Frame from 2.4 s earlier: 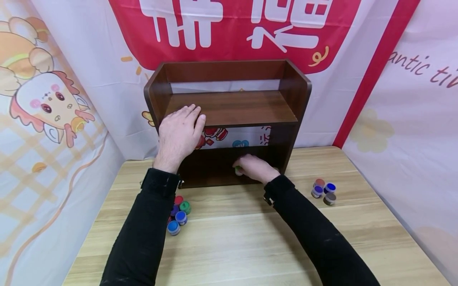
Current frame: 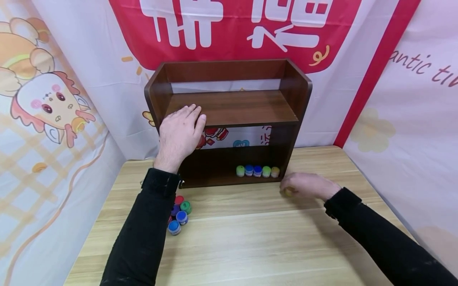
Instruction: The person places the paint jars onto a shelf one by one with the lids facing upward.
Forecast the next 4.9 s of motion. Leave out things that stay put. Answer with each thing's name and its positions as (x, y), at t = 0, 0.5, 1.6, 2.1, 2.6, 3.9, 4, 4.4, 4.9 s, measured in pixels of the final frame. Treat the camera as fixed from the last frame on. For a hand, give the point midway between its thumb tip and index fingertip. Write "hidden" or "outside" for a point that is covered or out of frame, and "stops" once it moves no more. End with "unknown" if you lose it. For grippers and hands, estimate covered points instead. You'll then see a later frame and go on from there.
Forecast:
yellow-lidded paint jar: (289, 191) (288, 190) (277, 196) (278, 200) (277, 200) (264, 147) (264, 141) (264, 120) (267, 100)
right hand: (282, 192) (283, 191) (270, 197) (273, 204) (273, 202) (259, 147) (259, 142) (258, 119) (260, 98)

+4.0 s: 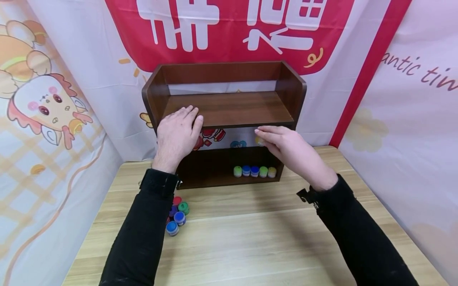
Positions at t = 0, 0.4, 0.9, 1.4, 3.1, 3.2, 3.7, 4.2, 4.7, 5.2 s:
yellow-lidded paint jar: (260, 141) (260, 120) (263, 101) hidden (270, 103) stops
right hand: (256, 141) (254, 119) (255, 99) (260, 100) (265, 107) (267, 110) (280, 131) (294, 149) (304, 167) (305, 180)

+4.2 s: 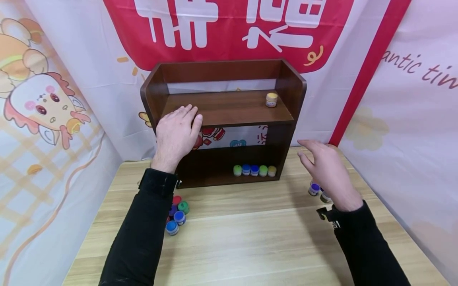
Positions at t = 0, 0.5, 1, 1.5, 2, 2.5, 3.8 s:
purple-lidded paint jar: (314, 189) (314, 189) (312, 190) (311, 190) (303, 192) (302, 190) (281, 151)
right hand: (294, 148) (304, 167) (305, 180) (304, 184) (294, 192) (295, 188) (275, 153)

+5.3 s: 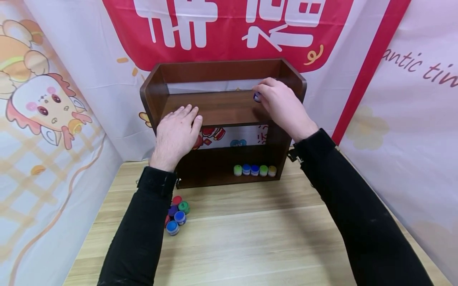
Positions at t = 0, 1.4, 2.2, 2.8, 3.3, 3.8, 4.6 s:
right hand: (251, 96) (262, 105) (285, 132) (301, 151) (304, 168) (307, 180) (302, 185)

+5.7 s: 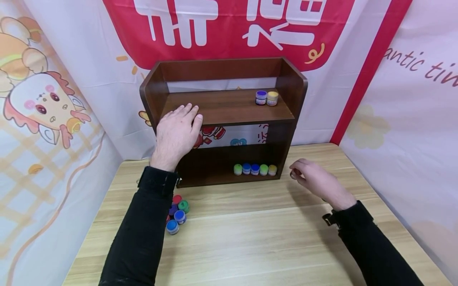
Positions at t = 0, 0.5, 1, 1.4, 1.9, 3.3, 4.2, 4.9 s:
reddish-brown-lidded paint jar: (295, 174) (282, 156) (270, 135) (263, 118) (254, 104) (250, 98) stops
right hand: (287, 175) (276, 156) (265, 134) (257, 116) (247, 103) (244, 101) (270, 122) (295, 147)

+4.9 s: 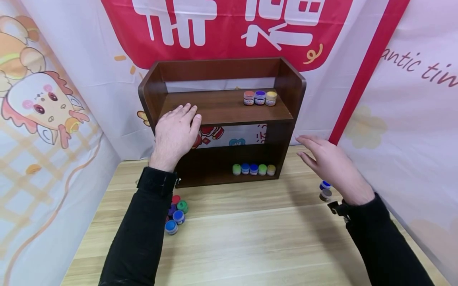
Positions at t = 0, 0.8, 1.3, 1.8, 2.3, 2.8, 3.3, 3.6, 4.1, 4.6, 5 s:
dark-brown-lidded paint jar: (326, 195) (326, 195) (324, 194) (324, 194) (319, 193) (308, 179) (294, 157) (287, 141) (272, 119) (250, 104) (242, 94)
right hand: (294, 147) (309, 178) (316, 191) (315, 195) (310, 192) (299, 177) (286, 156) (278, 142) (263, 116) (242, 101) (233, 94)

